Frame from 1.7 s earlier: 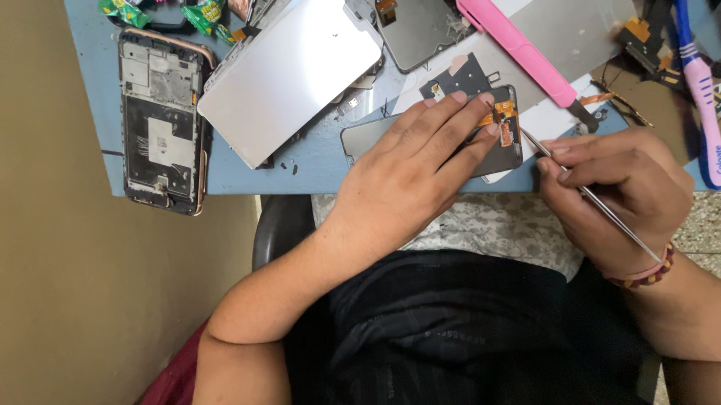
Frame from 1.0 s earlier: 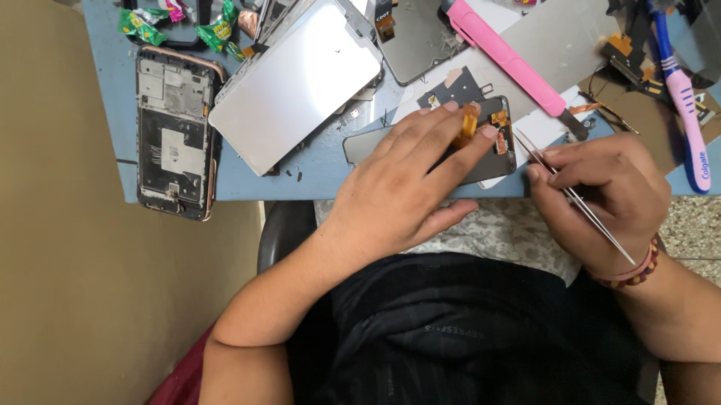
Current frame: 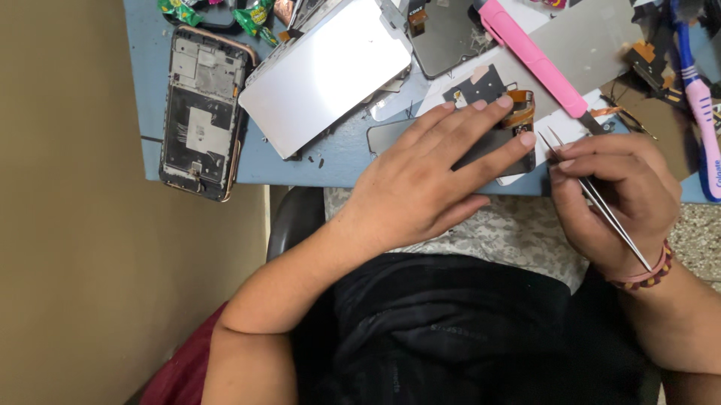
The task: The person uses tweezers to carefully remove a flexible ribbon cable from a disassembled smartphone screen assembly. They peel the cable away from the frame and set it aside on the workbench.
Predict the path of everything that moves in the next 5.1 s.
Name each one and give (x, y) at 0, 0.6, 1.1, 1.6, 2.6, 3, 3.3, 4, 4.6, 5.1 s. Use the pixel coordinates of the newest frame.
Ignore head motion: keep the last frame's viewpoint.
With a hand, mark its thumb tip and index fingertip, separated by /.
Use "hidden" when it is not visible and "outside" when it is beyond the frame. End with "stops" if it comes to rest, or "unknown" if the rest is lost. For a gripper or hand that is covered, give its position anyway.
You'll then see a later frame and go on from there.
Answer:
metal tweezers: (595, 198) (600, 195) (595, 184) (582, 181) (579, 178) (573, 180) (578, 186) (575, 183) stops
orange flexible ribbon cable: (519, 111) (514, 124) (513, 124) (518, 122) (518, 124) (517, 124) (517, 125) stops
left hand: (486, 206)/(530, 134) (485, 204)/(503, 139) (487, 204)/(500, 134) (484, 208)/(497, 142) (475, 206)/(505, 137) (476, 206)/(502, 136) (478, 207)/(499, 140) (475, 208)/(507, 135) (476, 207)/(503, 138) (477, 208)/(502, 139)
right hand: (559, 166)/(572, 163) (558, 171)/(577, 163) (556, 162)/(573, 156) (543, 157)/(559, 152) (536, 155)/(553, 154) (535, 158)/(555, 155) (541, 166)/(562, 161) (538, 159)/(559, 154) stops

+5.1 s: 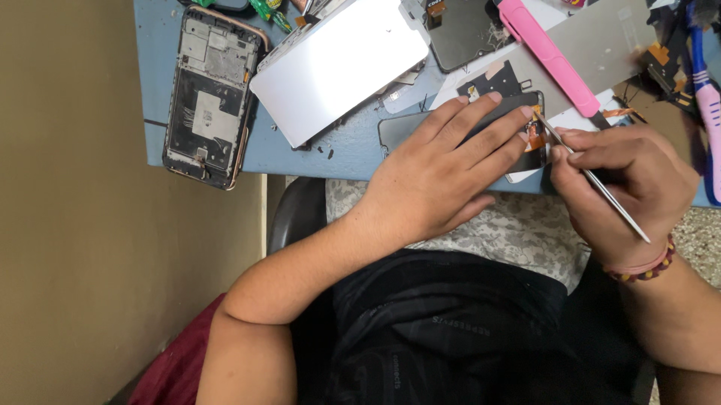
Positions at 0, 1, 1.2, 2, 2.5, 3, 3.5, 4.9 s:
metal tweezers: (593, 177) (592, 179) (592, 179) (579, 181) (565, 183) (633, 181) (593, 110) (568, 109)
right hand: (557, 152)/(580, 153) (558, 154)/(580, 158) (559, 153)/(581, 157) (545, 158)/(566, 159) (534, 157)/(550, 166) (592, 136)/(593, 130) (577, 120)/(537, 95) (571, 118)/(532, 96)

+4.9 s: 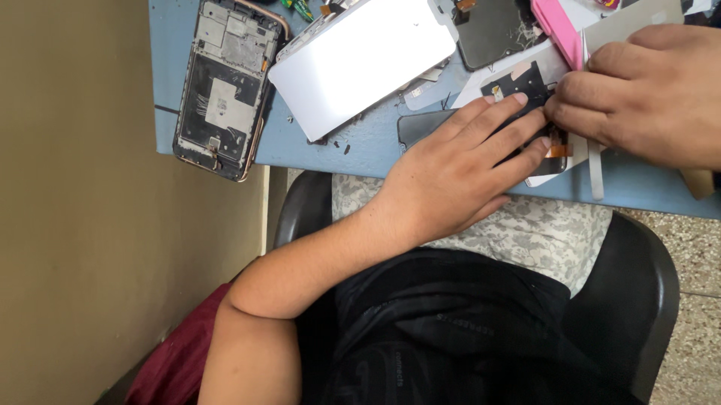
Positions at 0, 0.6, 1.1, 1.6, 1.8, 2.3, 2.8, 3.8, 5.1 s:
metal tweezers: (590, 115) (595, 114) (595, 117) (591, 122) (585, 121) (594, 123) (572, 125) (617, 122) (637, 181)
right hand: (592, 124)/(555, 100) (581, 126)/(562, 97) (595, 121)/(560, 98) (590, 125)/(560, 101) (585, 129)/(555, 100) (583, 123)/(557, 93) (574, 122)/(575, 98) (581, 118)/(588, 96) (594, 153)/(623, 150)

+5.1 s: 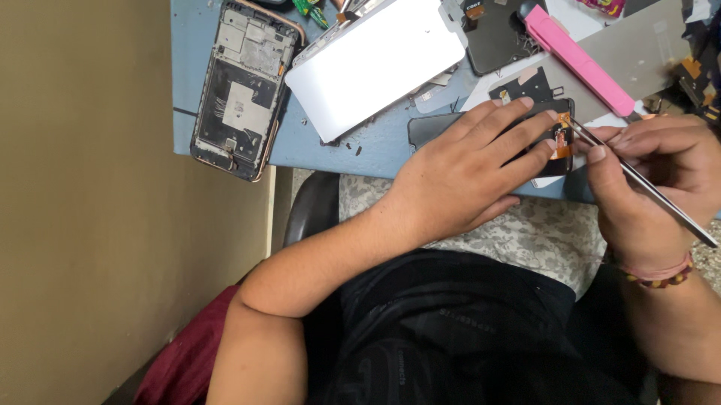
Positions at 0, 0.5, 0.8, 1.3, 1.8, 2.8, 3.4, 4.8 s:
metal tweezers: (642, 182) (645, 189) (651, 192) (611, 137) (597, 140) (595, 134) (598, 135) (625, 141)
right hand: (598, 155)/(628, 152) (618, 149)/(630, 145) (611, 137)/(622, 122) (566, 118)/(584, 110) (561, 118)/(578, 121) (557, 112)/(580, 126) (560, 113)/(581, 124) (567, 116)/(584, 104)

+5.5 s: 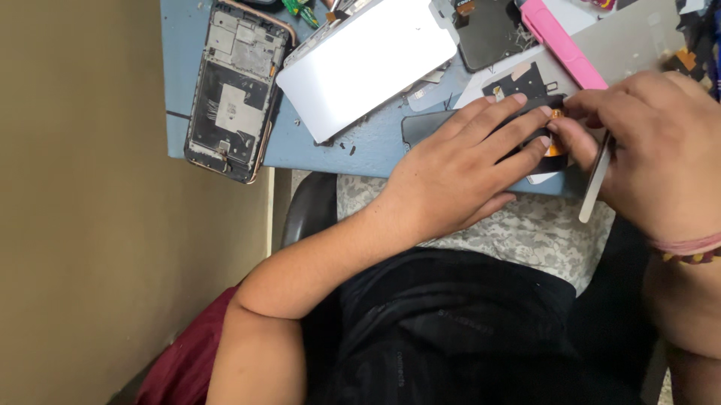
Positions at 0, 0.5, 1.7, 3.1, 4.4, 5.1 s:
metal tweezers: (606, 146) (601, 137) (614, 131) (612, 126) (594, 119) (616, 116)
right hand: (561, 123)/(576, 104) (565, 116)/(578, 108) (599, 133)/(561, 96) (587, 125)/(555, 106) (562, 121)/(561, 92) (574, 110)/(557, 83)

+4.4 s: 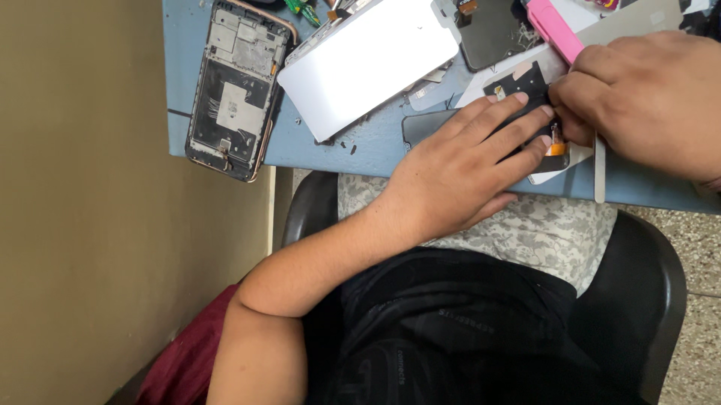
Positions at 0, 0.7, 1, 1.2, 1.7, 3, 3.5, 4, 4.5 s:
metal tweezers: (600, 121) (623, 119) (609, 125) (602, 133) (588, 147) (603, 128) (653, 125) (696, 156) (680, 174)
right hand: (568, 123)/(568, 93) (580, 112)/(564, 85) (586, 123)/(562, 100) (581, 130)/(569, 98) (569, 138)/(583, 111) (571, 132)/(573, 98) (596, 114)/(591, 90) (617, 115)/(628, 102) (684, 171)/(673, 166)

